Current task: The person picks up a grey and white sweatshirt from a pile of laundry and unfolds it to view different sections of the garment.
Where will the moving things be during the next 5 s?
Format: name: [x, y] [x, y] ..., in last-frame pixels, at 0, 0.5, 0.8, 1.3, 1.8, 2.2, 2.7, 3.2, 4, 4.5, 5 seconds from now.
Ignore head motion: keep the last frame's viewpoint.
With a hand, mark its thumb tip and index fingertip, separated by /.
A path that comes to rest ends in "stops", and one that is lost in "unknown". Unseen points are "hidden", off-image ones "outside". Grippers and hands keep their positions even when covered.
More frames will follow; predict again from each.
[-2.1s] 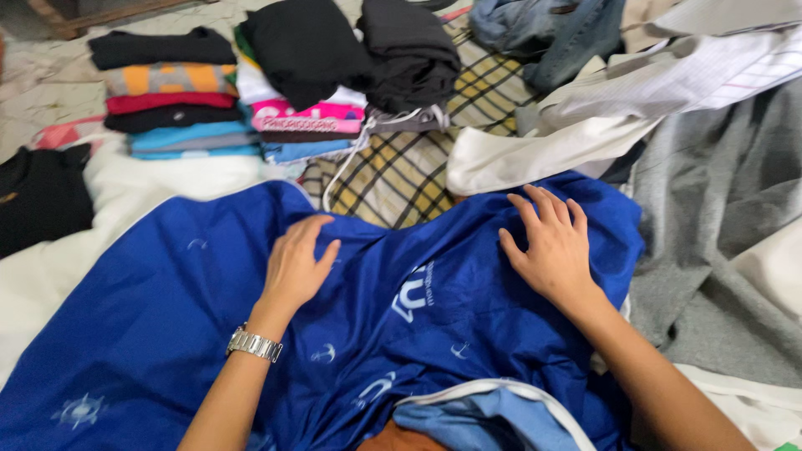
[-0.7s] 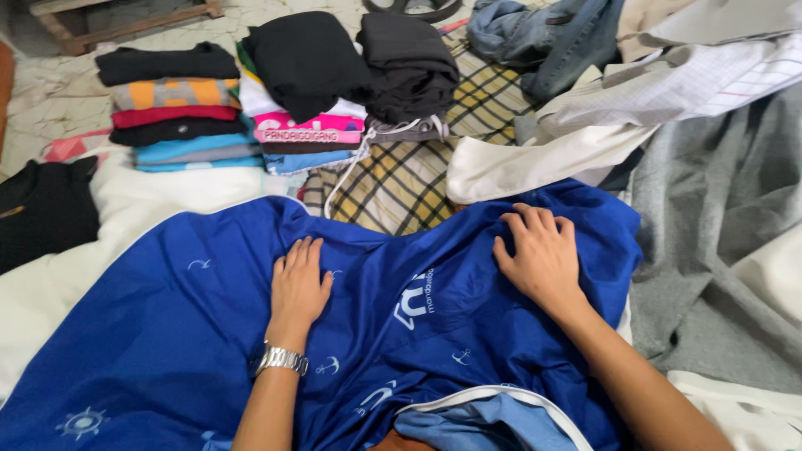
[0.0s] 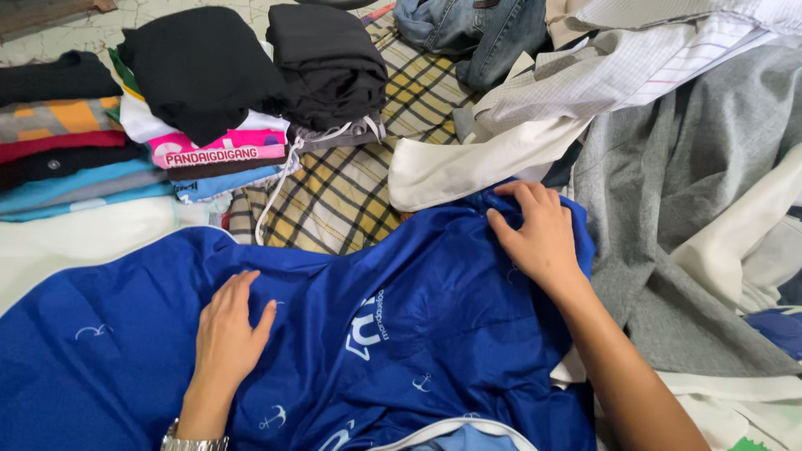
grey and white sweatshirt: [687, 219] [687, 219] [687, 219] [687, 219] [673, 197] [617, 228] [481, 275] [382, 339] [401, 342] [384, 278] [272, 381]
left hand: [272, 303]/[254, 271] [305, 255]/[295, 225] [412, 232]/[414, 215] [586, 129]/[583, 110] [569, 162]/[559, 151] [544, 176]/[547, 188] [388, 244]/[390, 227] [214, 359]/[220, 343] [405, 254]/[381, 231] outside outside
right hand: [490, 216]/[499, 193] [497, 246]/[498, 216] [507, 229]/[514, 197] [586, 187]/[598, 162] [572, 183]/[573, 186] [518, 287]/[520, 294] [580, 149]/[576, 106] [461, 290]/[464, 275] [516, 289]/[503, 261] [615, 155]/[617, 143] [500, 313]/[487, 294]

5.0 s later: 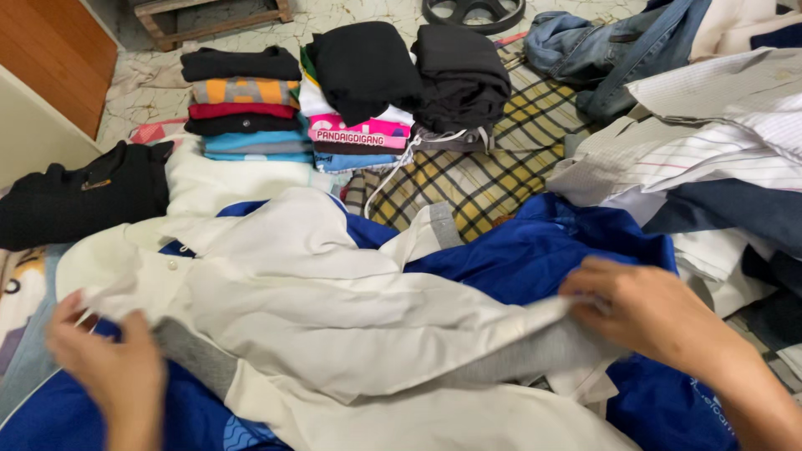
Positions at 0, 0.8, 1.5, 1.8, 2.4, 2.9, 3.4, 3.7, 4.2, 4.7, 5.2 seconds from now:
grey and white sweatshirt: [345, 326] [304, 326] [305, 326] [303, 330] [304, 338] [295, 338] [294, 350] [301, 364] [290, 357] [339, 337] [302, 337]
left hand: [132, 318]/[79, 302] [395, 355]/[393, 360] [349, 377]/[324, 359] [342, 348]/[350, 326] [291, 318]/[324, 321] [340, 343]/[333, 323] [273, 361]/[285, 328] [256, 358]/[277, 331] [334, 303]/[322, 272] [327, 359]/[304, 320] [283, 273]/[309, 270]
right hand: [568, 308]/[559, 288] [453, 397]/[427, 369] [495, 360]/[489, 344] [481, 386]/[455, 379] [406, 384]/[393, 315] [339, 322]/[332, 293] [339, 333]/[322, 303] [363, 288]/[345, 278] [342, 322]/[334, 270] [401, 291]/[383, 270] [325, 350]/[313, 316]

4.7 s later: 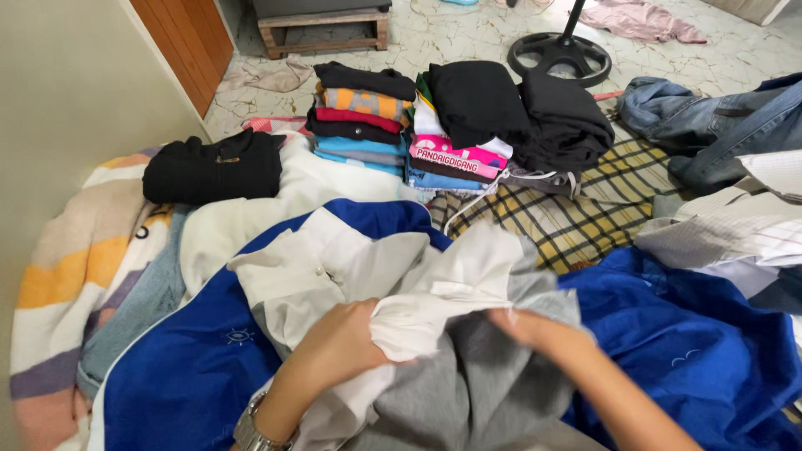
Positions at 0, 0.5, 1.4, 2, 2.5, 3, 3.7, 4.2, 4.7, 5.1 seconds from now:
grey and white sweatshirt: [420, 338] [407, 326] [425, 347] [396, 355] [389, 345] [394, 353] [399, 356] [407, 362] [403, 360] [506, 329]
left hand: [409, 356]/[391, 315] [390, 266]/[407, 269] [413, 324]/[403, 291] [377, 328]/[352, 285] [397, 387]/[386, 358] [411, 378]/[397, 347] [474, 407]/[495, 386] [444, 370]/[450, 352] [412, 340]/[415, 324] [271, 322]/[271, 302]
right hand: [471, 310]/[456, 287] [416, 345]/[408, 311] [480, 285]/[465, 289] [463, 418]/[437, 392] [438, 380]/[449, 347] [481, 324]/[482, 325] [504, 317]/[505, 315] [517, 309]/[510, 298] [490, 324]/[487, 301] [696, 261]/[699, 260]

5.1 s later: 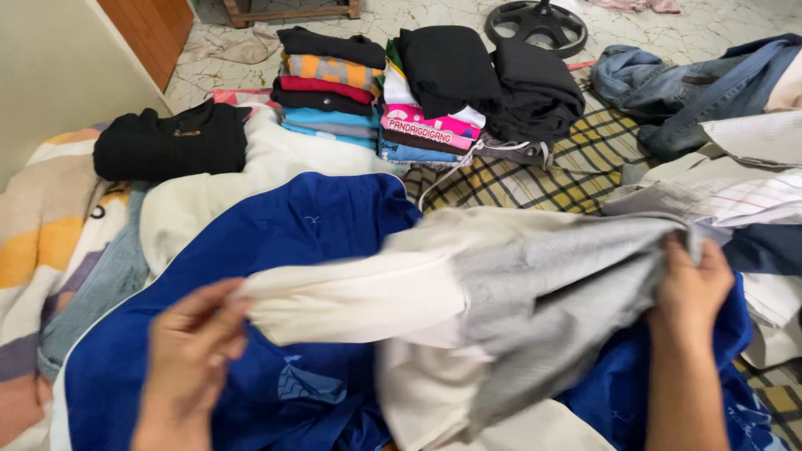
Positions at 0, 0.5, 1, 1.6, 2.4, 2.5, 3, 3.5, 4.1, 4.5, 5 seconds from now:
grey and white sweatshirt: [482, 307] [505, 321] [505, 324] [505, 321] [505, 326] [510, 326] [509, 324] [507, 324] [505, 323] [503, 321] [498, 326]
left hand: [243, 308]/[243, 288] [423, 347]/[427, 319] [425, 380]/[419, 358] [398, 372]/[402, 363] [402, 376]/[403, 355] [408, 376]/[408, 353] [409, 385]/[403, 362] [410, 389]/[401, 346] [398, 369]/[400, 351] [401, 370]/[407, 349] [346, 365]/[359, 340]
right hand: [664, 236]/[666, 235] [414, 413]/[414, 354] [427, 357]/[427, 351] [414, 376]/[416, 367] [439, 364]/[420, 329] [453, 346]/[433, 297] [434, 338]/[438, 324] [425, 347]/[426, 341] [412, 374]/[407, 365] [449, 353]/[416, 300] [521, 289]/[504, 264]

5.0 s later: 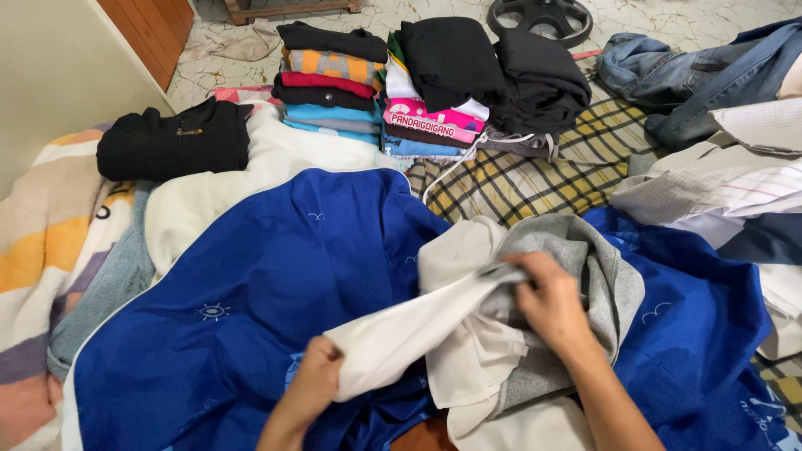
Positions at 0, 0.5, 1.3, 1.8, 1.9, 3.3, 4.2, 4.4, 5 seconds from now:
grey and white sweatshirt: [501, 319] [492, 320] [518, 317] [519, 312] [518, 312] [514, 315] [508, 310] stops
left hand: [349, 360]/[362, 335] [328, 343]/[314, 317] [417, 372]/[408, 349] [343, 335]/[360, 328] [335, 334]/[353, 331] [362, 333]/[360, 334] [353, 370]/[361, 369] [324, 368]/[339, 369] [330, 372]/[332, 358]
right hand: [525, 282]/[507, 257] [508, 305]/[507, 267] [432, 341]/[432, 322] [416, 345]/[416, 351] [425, 332]/[424, 342] [458, 334]/[456, 325] [395, 382]/[406, 366] [401, 394]/[392, 363] [429, 358]/[423, 343]

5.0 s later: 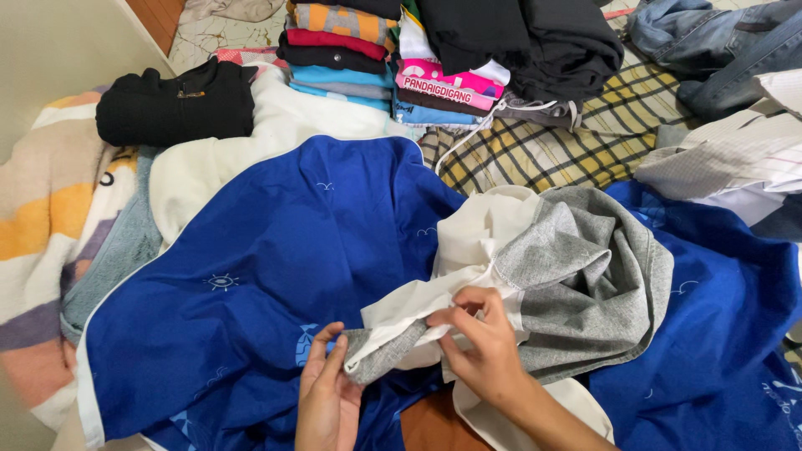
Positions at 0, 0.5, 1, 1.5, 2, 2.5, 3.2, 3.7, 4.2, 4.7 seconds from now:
grey and white sweatshirt: [526, 288] [531, 289] [531, 289] [531, 289] [531, 290] [530, 291] [532, 290] [498, 299] [496, 306] [465, 293]
left hand: [339, 341]/[341, 327] [390, 353]/[384, 345] [413, 363]/[411, 342] [347, 336]/[343, 334] [433, 387]/[431, 383] [391, 345]/[393, 358] [409, 392]/[398, 359] [137, 344]/[87, 330] [446, 319]/[424, 290] [397, 222]/[391, 229]
right hand: [442, 332]/[436, 317] [430, 342]/[426, 330] [429, 348]/[428, 341] [436, 335]/[432, 321] [443, 320]/[435, 297] [448, 315]/[434, 298] [461, 332]/[454, 282] [542, 281]/[535, 229] [452, 376]/[446, 352] [557, 223]/[552, 214]

